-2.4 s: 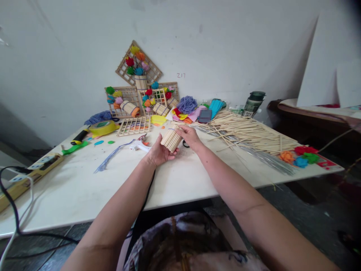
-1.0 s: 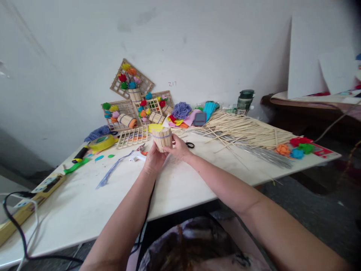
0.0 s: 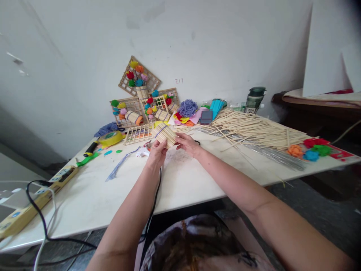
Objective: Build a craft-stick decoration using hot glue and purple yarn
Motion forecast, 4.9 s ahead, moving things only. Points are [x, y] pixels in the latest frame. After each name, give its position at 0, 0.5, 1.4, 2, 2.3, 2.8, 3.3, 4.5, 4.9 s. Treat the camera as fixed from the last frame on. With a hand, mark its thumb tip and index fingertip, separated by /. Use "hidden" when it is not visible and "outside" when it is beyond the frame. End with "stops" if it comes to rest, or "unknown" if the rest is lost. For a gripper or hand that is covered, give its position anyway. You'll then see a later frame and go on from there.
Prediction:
curved craft-stick piece: [166, 134] [169, 134] [172, 133] [170, 137] [171, 136] [172, 138] [173, 138] [169, 139] [168, 141]
purple yarn strands: [119, 165] [119, 165] [113, 173] [129, 152] [157, 153] [165, 154] [166, 155] [162, 156] [163, 160]
left hand: [168, 141]/[166, 136] [168, 140]/[166, 141] [137, 152]/[135, 152] [133, 132]/[131, 134] [162, 133]/[158, 136] [170, 139]/[166, 142] [170, 142]/[167, 144] [168, 143]/[165, 145] [171, 142]/[168, 146]
right hand: [174, 138]/[173, 134] [177, 136]/[175, 135] [176, 138]/[179, 132] [174, 142]/[176, 133] [173, 142]/[175, 132] [172, 143]/[172, 134] stops

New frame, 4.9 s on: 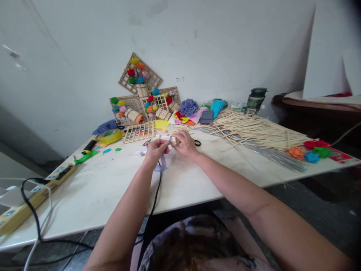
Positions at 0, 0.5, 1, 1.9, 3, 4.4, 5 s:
curved craft-stick piece: [169, 140] [169, 139] [170, 139] [171, 134] [174, 130] [168, 133] [167, 135]
purple yarn strands: [163, 159] [165, 157] [167, 156] [170, 150] [177, 147] [177, 156] [175, 156]
right hand: [173, 144]/[170, 137] [172, 144]/[172, 136] [173, 145]/[173, 138] [180, 133]/[180, 132] [178, 134]/[179, 128] [175, 140]/[170, 141] [172, 146]/[168, 141]

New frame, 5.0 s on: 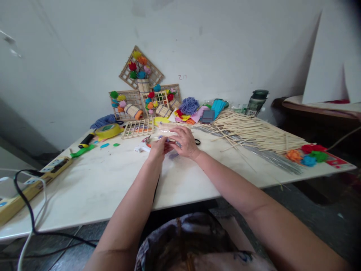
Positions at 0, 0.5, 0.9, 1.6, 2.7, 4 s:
curved craft-stick piece: [168, 132] [168, 133] [165, 130] [161, 130] [138, 117] [126, 124]
purple yarn strands: [174, 154] [177, 152] [178, 149] [175, 149] [159, 140] [140, 143]
white hot glue gun: [145, 148] [145, 148] [145, 148] [145, 148] [145, 148] [158, 129]
left hand: [169, 137]/[169, 138] [169, 138]/[171, 140] [167, 137]/[170, 139] [163, 137]/[165, 138] [142, 125]/[144, 126] [131, 131]/[133, 130]
right hand: [172, 143]/[168, 139] [176, 136]/[174, 129] [187, 128]/[187, 123] [188, 142]/[189, 138] [178, 143]/[176, 141] [166, 136]/[166, 133]

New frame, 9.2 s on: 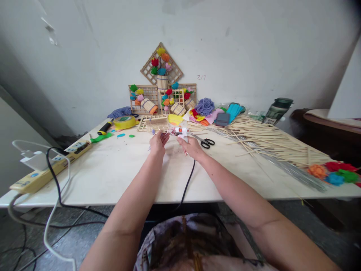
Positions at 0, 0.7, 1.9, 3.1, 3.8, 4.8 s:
curved craft-stick piece: [158, 125] [158, 125] [157, 125] [161, 125] [176, 128] [181, 129]
white hot glue gun: [182, 133] [182, 133] [180, 133] [194, 128] [198, 127] [199, 126]
left hand: [162, 132]/[162, 132] [162, 132]/[162, 132] [161, 132]/[161, 131] [164, 132]/[166, 132] [177, 135]/[178, 135] [176, 133]/[180, 133]
right hand: [177, 138]/[180, 145] [176, 138]/[180, 145] [176, 139]/[178, 144] [184, 136]/[186, 135] [185, 133]/[191, 131] [188, 133]/[191, 131]

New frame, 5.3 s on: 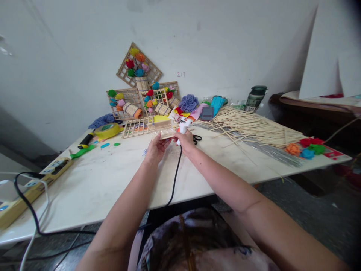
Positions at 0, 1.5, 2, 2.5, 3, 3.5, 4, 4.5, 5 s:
curved craft-stick piece: [165, 130] [161, 129] [152, 132] [149, 135] stops
white hot glue gun: [183, 126] [183, 128] [181, 125] [170, 132] [168, 133] stops
left hand: [161, 133]/[164, 133] [165, 137]/[155, 125] [154, 131]/[150, 131] [146, 132]/[144, 133] stops
right hand: [174, 134]/[176, 131] [174, 133]/[174, 133] [172, 131]/[172, 131] [163, 138]/[166, 146] [161, 140]/[166, 146] stops

